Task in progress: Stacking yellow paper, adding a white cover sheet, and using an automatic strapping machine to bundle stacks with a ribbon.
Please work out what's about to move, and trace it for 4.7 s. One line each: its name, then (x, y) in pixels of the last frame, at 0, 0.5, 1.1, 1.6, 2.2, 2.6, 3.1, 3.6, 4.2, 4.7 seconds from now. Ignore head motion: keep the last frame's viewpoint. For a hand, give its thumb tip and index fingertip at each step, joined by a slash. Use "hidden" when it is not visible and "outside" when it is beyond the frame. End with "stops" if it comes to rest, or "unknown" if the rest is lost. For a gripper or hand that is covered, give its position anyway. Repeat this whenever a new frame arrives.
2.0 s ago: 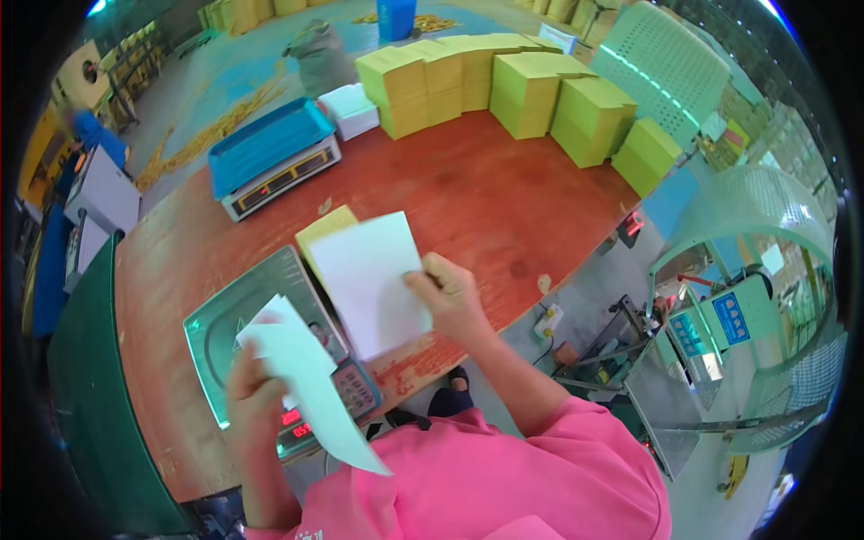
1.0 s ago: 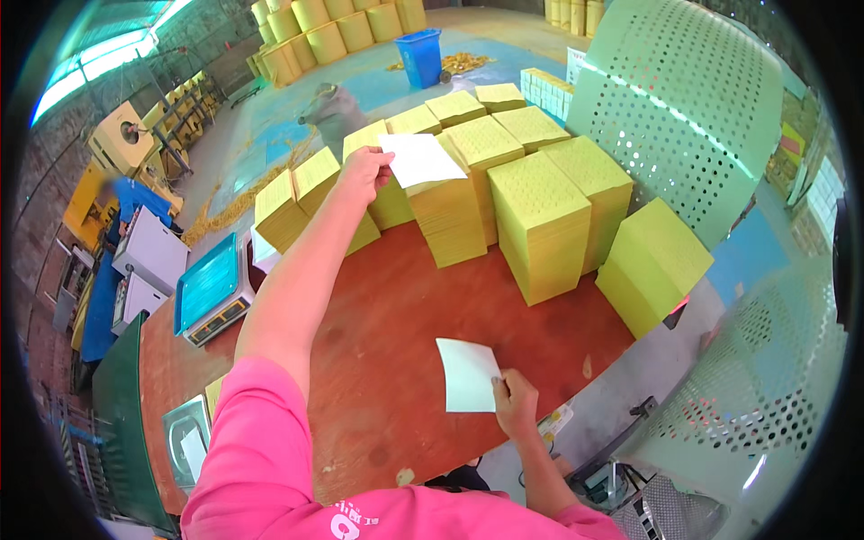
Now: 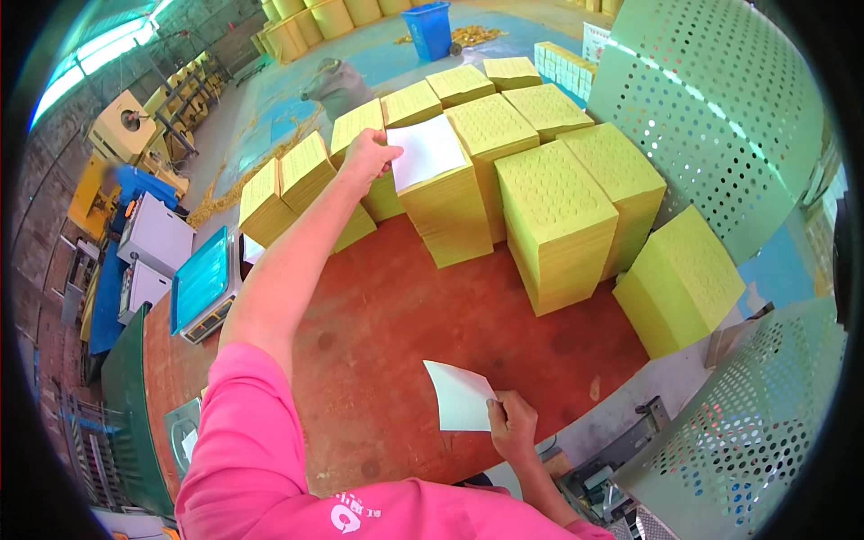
yellow paper stack: (443, 207) (440, 207) (442, 234) (421, 473) (371, 507) outside outside outside outside outside
white cover sheet: (425, 151) (430, 154) (435, 192) (380, 489) (329, 444) (420, 512) outside outside outside hidden
white cover sheet: (460, 397) (456, 369) (457, 302) (491, 507) outside outside outside outside stops
left hand: (401, 153)/(388, 142) (434, 124)/(428, 126) (441, 159)/(435, 165) (404, 455)/(423, 433) (321, 464)/(319, 420) outside outside outside outside outside
right hand: (492, 401)/(493, 400) (493, 356)/(492, 353) (491, 294)/(489, 287) (505, 493)/(488, 498) outside/(425, 534) outside outside outside stops

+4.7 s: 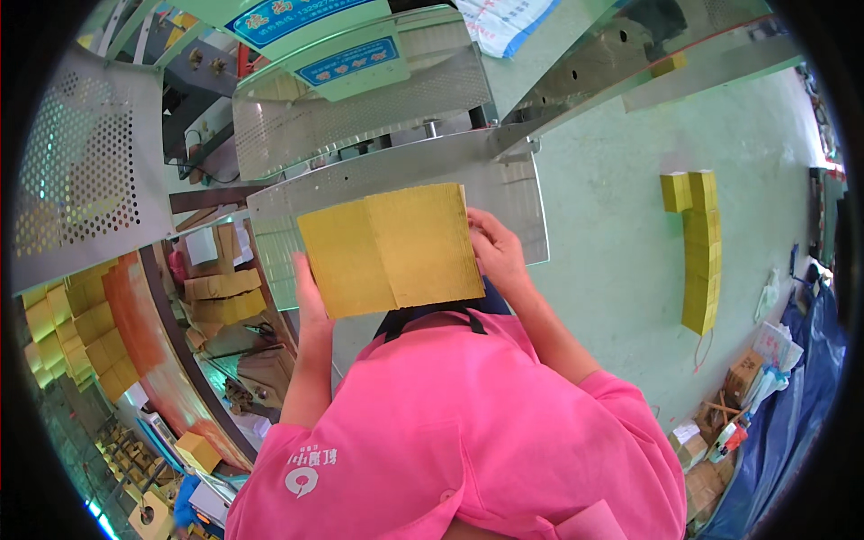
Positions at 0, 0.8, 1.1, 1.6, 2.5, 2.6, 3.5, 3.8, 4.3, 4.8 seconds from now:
yellow paper stack: (391, 251) (385, 193) (432, 188) (415, 184) (429, 174) (428, 174) (388, 222) stops
white cover sheet: (471, 229) hidden hidden hidden hidden hidden (456, 188) (456, 178) (457, 174) (453, 168)
left hand: (296, 255)/(327, 240) (349, 265)/(352, 253) (421, 251)/(418, 239) (414, 235)/(410, 225) (411, 233)/(404, 220) (408, 233)/(400, 219) (333, 240)/(327, 231) stops
right hand: (472, 236)/(462, 219) (474, 181)/(459, 153) (513, 170)/(507, 163) (434, 210)/(418, 156) (531, 200)/(532, 167) (507, 200)/(509, 162) (469, 203)/(462, 195) (461, 202)/(460, 191) (476, 193)/(474, 193) (468, 196)/(468, 196)

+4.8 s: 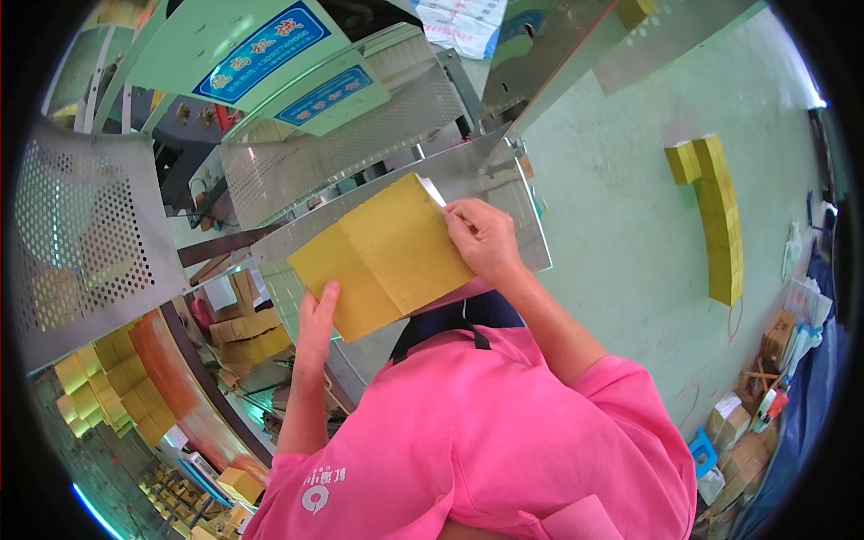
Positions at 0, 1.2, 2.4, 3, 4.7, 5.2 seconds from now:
yellow paper stack: (381, 256) (390, 258) (380, 170) (372, 168) (369, 216) (381, 247)
left hand: (329, 283)/(330, 272) (314, 286)/(337, 262) (310, 185)/(323, 163) (318, 191)/(318, 166) (323, 264)/(317, 245) (310, 241)/(333, 231)
right hand: (453, 218)/(453, 218) (461, 207)/(445, 191) (458, 135)/(444, 121) (442, 133)/(428, 117) (430, 201)/(424, 190) (444, 210)/(438, 196)

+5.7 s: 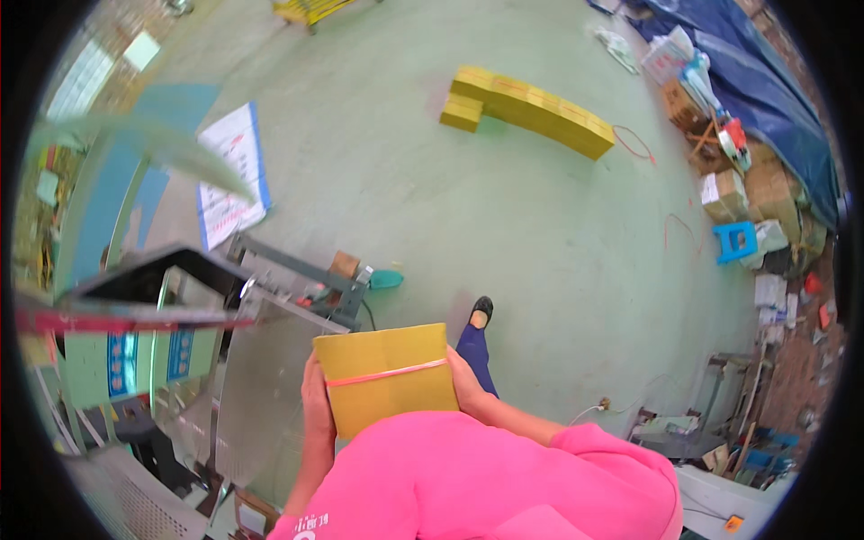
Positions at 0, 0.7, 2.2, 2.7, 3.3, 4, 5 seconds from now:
yellow paper stack: (386, 377) (528, 157) (497, 120) (497, 120) hidden hidden hidden
left hand: (316, 364)/(325, 350) (501, 130)/(494, 136) (477, 132)/(467, 141) (436, 199)/(431, 209) (580, 265)/(582, 266) (540, 472)/(533, 466) outside
right hand: (439, 346)/(420, 343) (562, 164)/(547, 166) (517, 143)/(517, 156) (529, 148)/(521, 141) (482, 150)/(471, 159) (441, 384)/(440, 385) outside

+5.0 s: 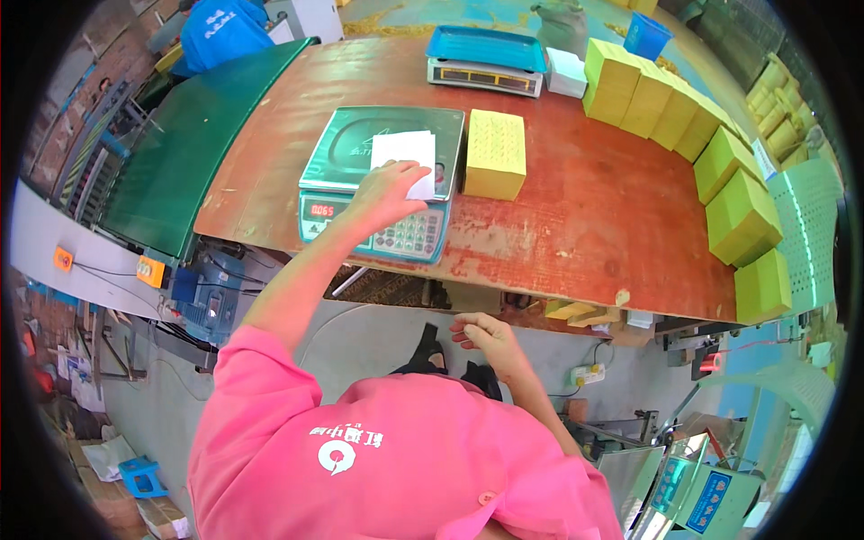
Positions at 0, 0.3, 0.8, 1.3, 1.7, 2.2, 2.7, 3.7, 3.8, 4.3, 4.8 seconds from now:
white cover sheet: (404, 158) (405, 157) (393, 183) (395, 155) (395, 154) (384, 144) (533, 132) (758, 195) (753, 198) stops
white cover sheet: hidden hidden (402, 186) (400, 161) (400, 160) (403, 154) (532, 144) (677, 266) stops
left hand: (421, 204)/(427, 172) (407, 187)/(411, 179) (391, 161)/(400, 173) (392, 155)/(396, 163) (392, 156)/(398, 164) (385, 161)/(385, 164) (498, 163)/(492, 163) (752, 181)/(750, 175) (747, 185)/(742, 173) (741, 188)/(736, 175) (737, 187)/(734, 176)
right hand: (469, 328)/(457, 320) (471, 283)/(456, 279) (423, 165)/(412, 158) (415, 172)/(405, 164) (418, 172)/(406, 166) (411, 161)/(419, 159) (516, 174)/(529, 172) (685, 276)/(686, 274) stops

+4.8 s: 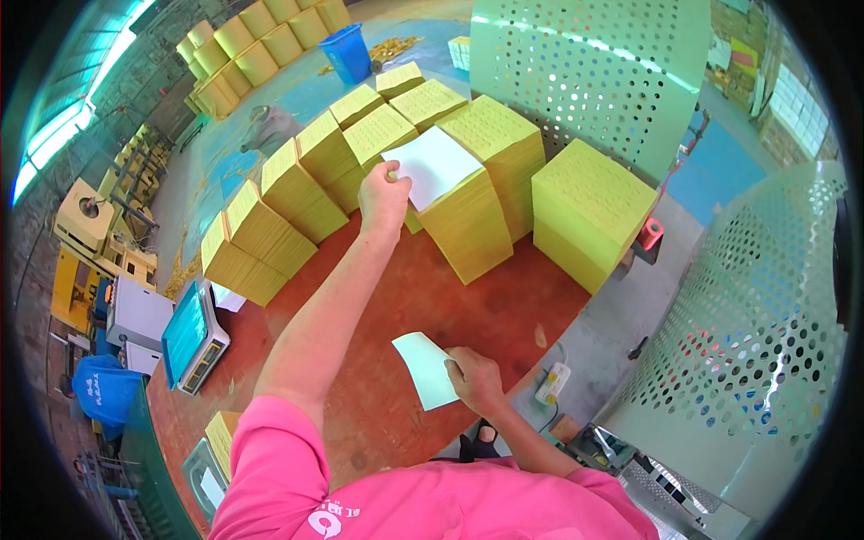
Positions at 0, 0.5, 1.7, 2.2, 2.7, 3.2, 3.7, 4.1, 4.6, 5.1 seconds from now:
yellow paper stack: (462, 220) (462, 220) (428, 482) (365, 449) (373, 446) (371, 447) (371, 447) (364, 452) (367, 453) (421, 497)
white cover sheet: (432, 167) (441, 164) (383, 500) (314, 458) (304, 456) hidden hidden hidden hidden hidden
white cover sheet: (427, 370) (507, 299) (465, 473) (452, 447) (451, 427) (442, 420) (449, 429) (444, 466) (446, 468) (518, 481)
left hand: (406, 183)/(397, 168) (410, 130)/(407, 121) (381, 474)/(398, 460) (319, 429)/(321, 409) (294, 439)/(306, 422) (295, 444)/(310, 428) (300, 443)/(317, 430) (297, 443)/(320, 431) (305, 444)/(322, 432) (349, 489)/(358, 456)
right hand: (450, 362)/(450, 356) (519, 285)/(515, 282) (470, 474)/(459, 459) (467, 447)/(454, 429) (453, 437)/(449, 405) (449, 436)/(437, 417) (442, 429)/(434, 417) (424, 433)/(427, 423) (423, 433)/(417, 421) (491, 501)/(493, 482)

